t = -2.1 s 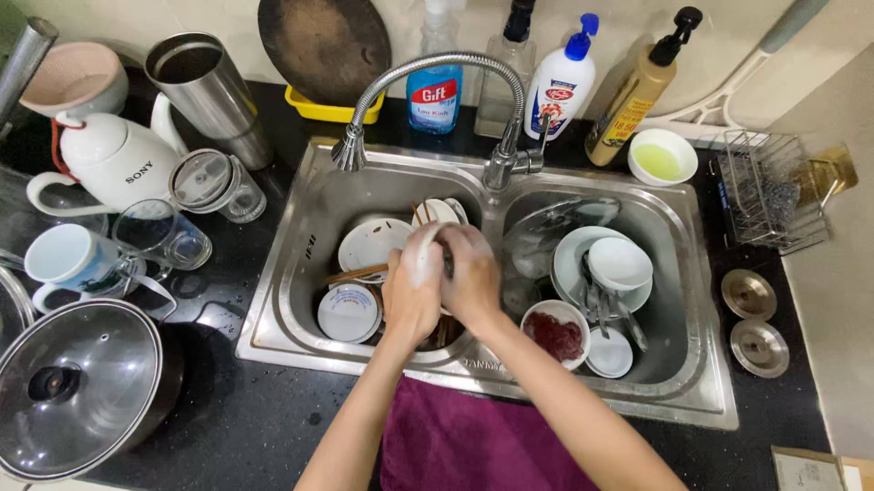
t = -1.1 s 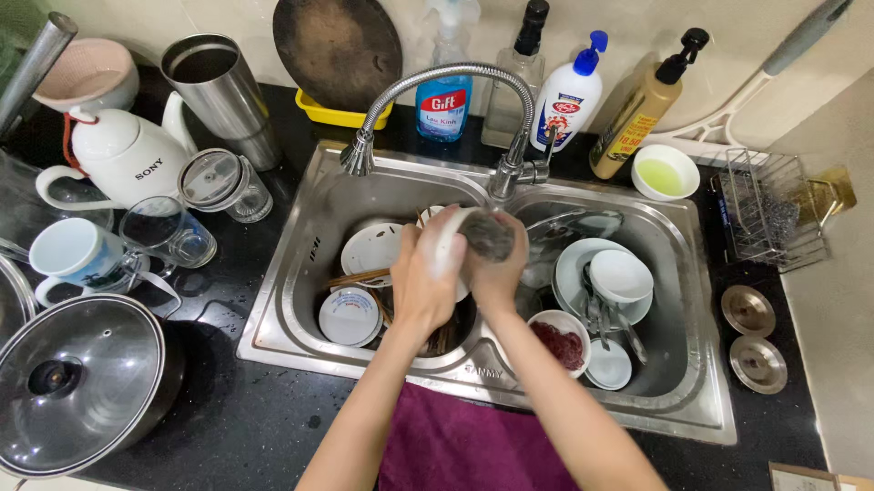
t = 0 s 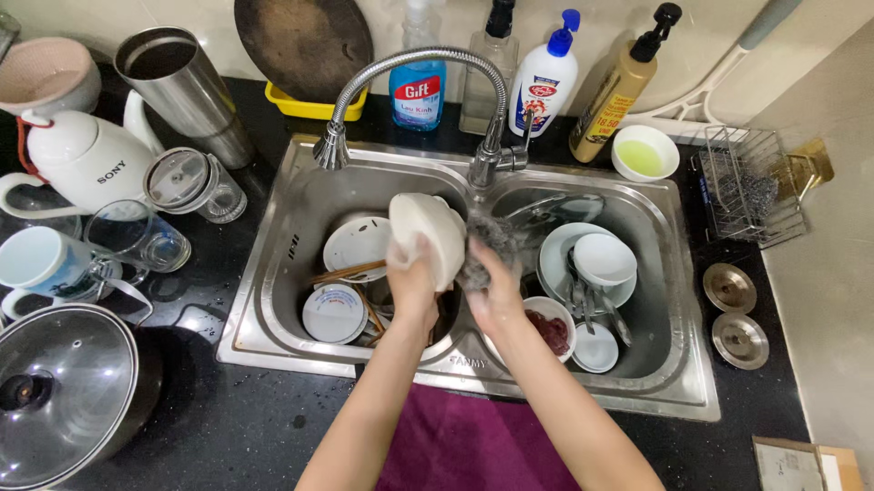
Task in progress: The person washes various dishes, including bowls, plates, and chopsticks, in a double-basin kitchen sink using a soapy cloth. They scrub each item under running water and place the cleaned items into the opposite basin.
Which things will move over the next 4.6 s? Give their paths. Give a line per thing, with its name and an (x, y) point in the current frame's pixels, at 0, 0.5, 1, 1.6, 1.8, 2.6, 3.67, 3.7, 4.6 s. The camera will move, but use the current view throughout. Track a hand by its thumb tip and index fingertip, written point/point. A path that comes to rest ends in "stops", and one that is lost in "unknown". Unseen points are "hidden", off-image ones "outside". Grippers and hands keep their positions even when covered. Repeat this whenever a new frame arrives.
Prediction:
white ceramic bowl: (427, 239) (459, 267) (469, 244) (619, 252) (616, 253) (584, 276) (533, 328) stops
steel wool scrubber: (489, 248) (502, 236) (534, 247) (679, 262) (673, 267) (647, 268) (595, 275) (592, 275) (558, 265)
dark red mesh dishcloth: (548, 331) (548, 331) (548, 331) (548, 331) (548, 331) (551, 343) (562, 328) (562, 327) (515, 322)
bundle of wooden chopsticks: (352, 271) (352, 271) (352, 271) (352, 271) (352, 271) (352, 271) (352, 271) (352, 271) (359, 239)
left hand: (419, 240)/(412, 230) (426, 253)/(441, 222) (445, 271)/(436, 232) (446, 266)/(450, 263) (436, 270)/(440, 270) (544, 341)/(549, 329) (551, 339)/(541, 322) (551, 339)/(540, 322) (376, 269)/(366, 273)
right hand: (479, 248)/(472, 239) (483, 245)/(501, 215) (494, 255)/(526, 249) (644, 265)/(692, 264) (638, 265)/(682, 270) (613, 271)/(665, 254) (578, 287)/(614, 254) (578, 284)/(616, 248) (519, 336)/(521, 307)

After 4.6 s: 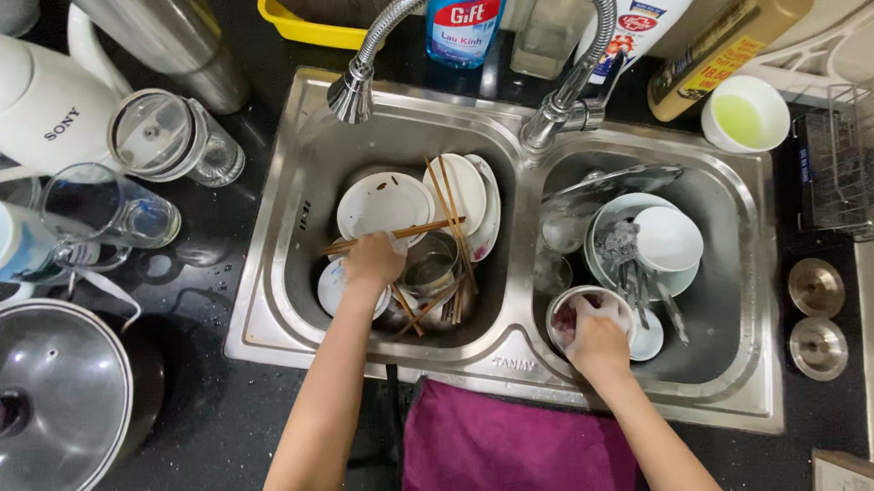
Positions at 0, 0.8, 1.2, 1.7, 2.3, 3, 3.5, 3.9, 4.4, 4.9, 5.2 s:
dark red mesh dishcloth: (569, 319) (588, 260) (607, 269) (610, 277) (615, 287) (633, 297) (643, 303) (653, 312) (657, 312) (568, 321) (574, 345)
bundle of wooden chopsticks: (396, 235) (434, 227) (416, 193) (375, 234) (399, 288) (353, 270) (425, 283) (425, 299) (398, 277) (468, 229) (476, 232)
left hand: (401, 243)/(389, 244) (461, 220)/(446, 220) (428, 184)/(424, 189) (380, 239)/(378, 225) (403, 300)/(401, 292) (363, 295)/(353, 295) (406, 308)/(418, 276) (422, 328)/(413, 323) (410, 294)/(412, 283) (496, 214)/(501, 249) (523, 240)/(520, 236)
right hand: (567, 330)/(573, 296) (626, 255)/(585, 244) (640, 263)/(603, 249) (640, 269)/(605, 255) (644, 272)/(612, 261) (656, 279)/(621, 267) (664, 286)/(631, 268) (670, 291)/(638, 276) (674, 293)/(642, 277) (582, 297)/(557, 282) (581, 316)/(554, 303)

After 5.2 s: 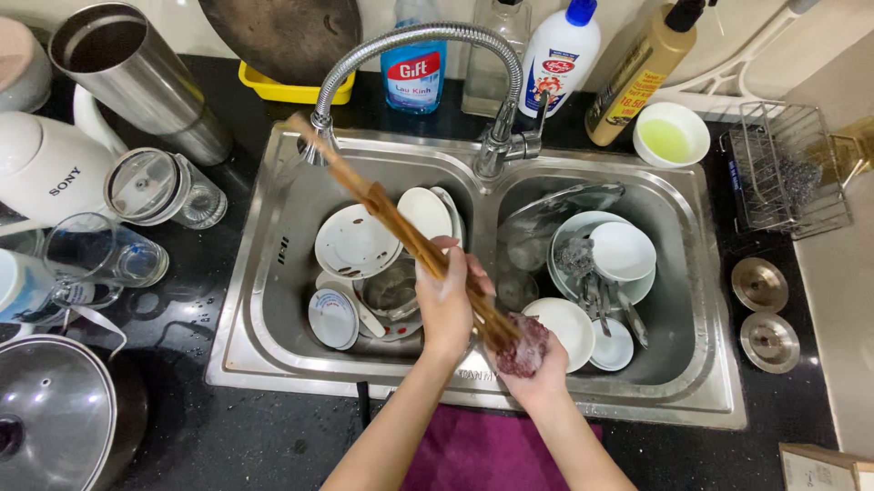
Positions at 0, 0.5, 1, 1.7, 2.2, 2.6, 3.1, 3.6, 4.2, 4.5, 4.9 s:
dark red mesh dishcloth: (520, 345) (520, 302) (515, 302) (566, 279) (603, 250) (511, 317) (529, 313) (516, 288) (576, 205) (549, 236) (560, 209)
bundle of wooden chopsticks: (423, 250) (450, 209) (422, 161) (477, 226) (409, 222) (458, 229) (457, 202) (522, 243) (518, 269) (500, 285) (513, 274)
left hand: (458, 250)/(458, 249) (478, 246)/(478, 254) (477, 218)/(477, 204) (480, 291)/(482, 289) (425, 268)/(428, 266) (475, 249)/(488, 254) (503, 249)/(506, 242) (502, 292)/(488, 305) (500, 323)/(480, 317) (486, 327)/(479, 308) (488, 317)/(477, 288)
right hand: (536, 324)/(510, 314) (547, 284)/(523, 273) (535, 287)/(520, 279) (604, 255)/(566, 245) (606, 224)/(609, 224) (492, 332)/(481, 320) (545, 292)/(527, 281) (551, 270)/(517, 260) (570, 186)/(582, 182) (537, 221)/(556, 206) (551, 189)/(556, 194)

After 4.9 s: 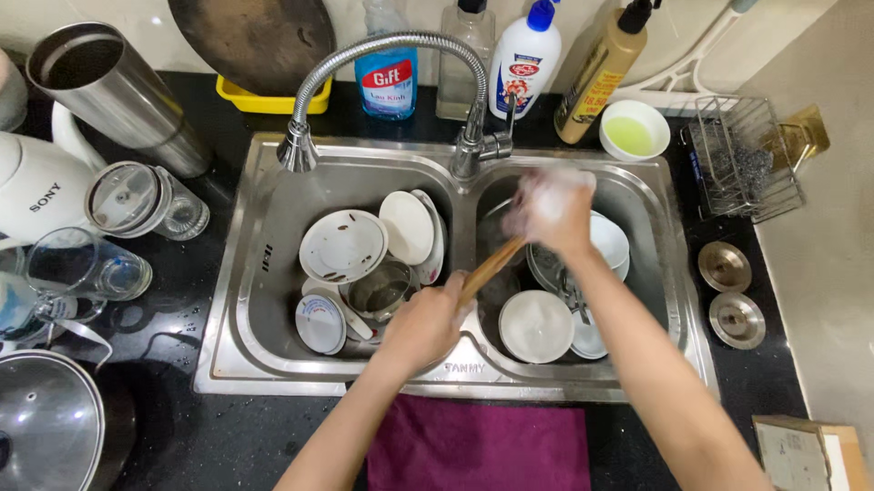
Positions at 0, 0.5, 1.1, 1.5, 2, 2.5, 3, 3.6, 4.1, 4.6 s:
dark red mesh dishcloth: (537, 202) (557, 196) (586, 189) (477, 271) (569, 199) (523, 224) (544, 208) (472, 253) (500, 255) (470, 274)
bundle of wooden chopsticks: (494, 265) (500, 254) (489, 264) (499, 249) (517, 241) (519, 252) (508, 267) (494, 242) (509, 252) (478, 234)
left hand: (472, 306)/(461, 279) (478, 283)/(466, 296) (458, 313)/(446, 311) (489, 305)/(494, 292) (505, 291)/(485, 261) (516, 285)/(505, 269) (491, 303)/(480, 288) (487, 276)/(469, 268) (494, 291)/(478, 274) (479, 282)/(473, 258)
right hand: (527, 182)/(532, 188) (552, 162)/(540, 180) (554, 184)/(566, 178) (465, 283)/(467, 261) (603, 181)/(556, 182) (525, 198)/(523, 201) (547, 188)/(547, 188) (495, 227)/(486, 226) (505, 236)/(493, 244) (469, 256)/(458, 258)

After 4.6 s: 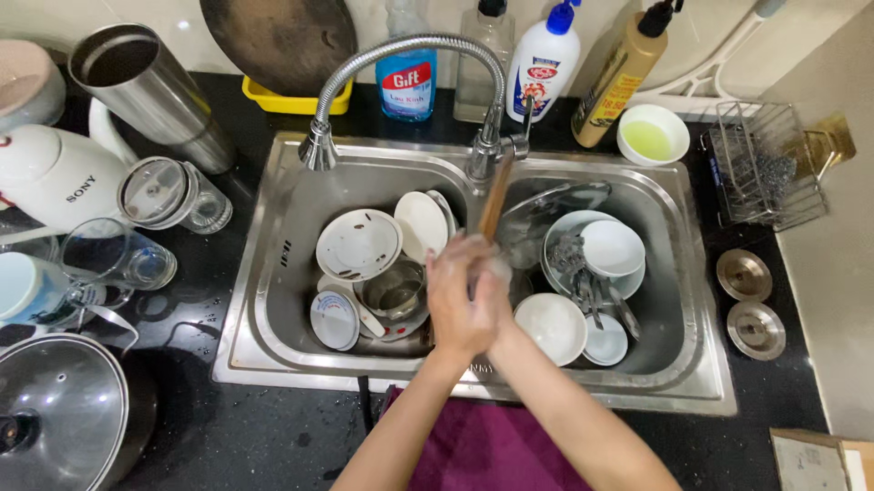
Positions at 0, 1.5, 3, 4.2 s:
dark red mesh dishcloth: (478, 270) (551, 196) (532, 315) (532, 315)
bundle of wooden chopsticks: (486, 229) (507, 266) (479, 268) (417, 299)
left hand: (486, 275)/(480, 253) (502, 308)/(482, 307) (479, 298)/(468, 291) (436, 245)/(408, 228)
right hand: (477, 252)/(466, 254) (542, 166)/(560, 167) (539, 197)/(500, 224) (429, 238)/(412, 239)

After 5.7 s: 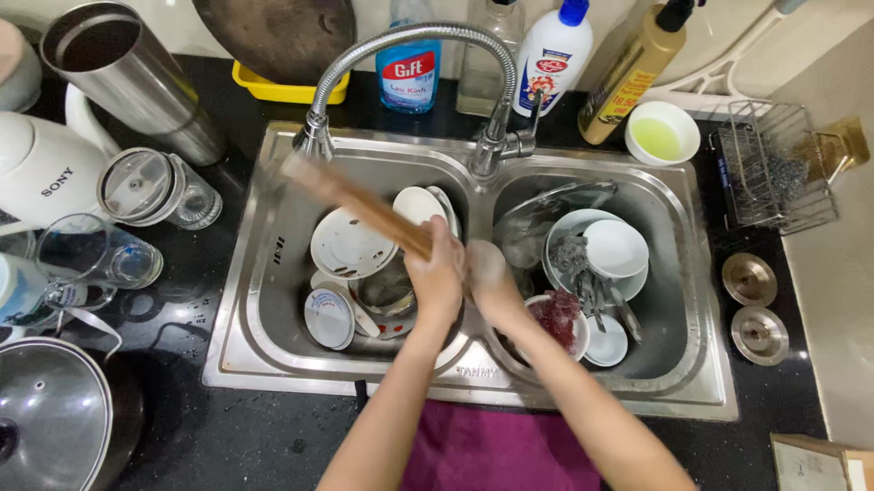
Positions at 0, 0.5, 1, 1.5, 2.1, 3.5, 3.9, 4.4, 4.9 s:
dark red mesh dishcloth: (556, 318) (556, 318) (556, 318) (556, 318) (531, 321) (422, 266) (400, 267) (410, 248) (418, 246)
bundle of wooden chopsticks: (389, 222) (531, 304) (584, 274) (559, 239) (545, 273) stops
small stainless steel bowl: (384, 288) (384, 288) (384, 288) (384, 288) (395, 288) (411, 266) (421, 239) (427, 239) (418, 251)
left hand: (439, 216)/(451, 241) (498, 289)/(499, 281) (404, 278)/(397, 270) (371, 294)/(362, 296) (397, 301)/(400, 307) (375, 255)/(370, 233) (382, 256)/(369, 227) (385, 256)/(381, 226) (392, 248)/(385, 228)
right hand: (472, 250)/(465, 263) (542, 325)/(538, 330) (598, 296)/(597, 278) (577, 250)/(586, 247) (530, 332)/(541, 308) (418, 257)/(439, 233) (400, 268)/(383, 255) (406, 260)/(407, 242) (425, 244)/(432, 241)

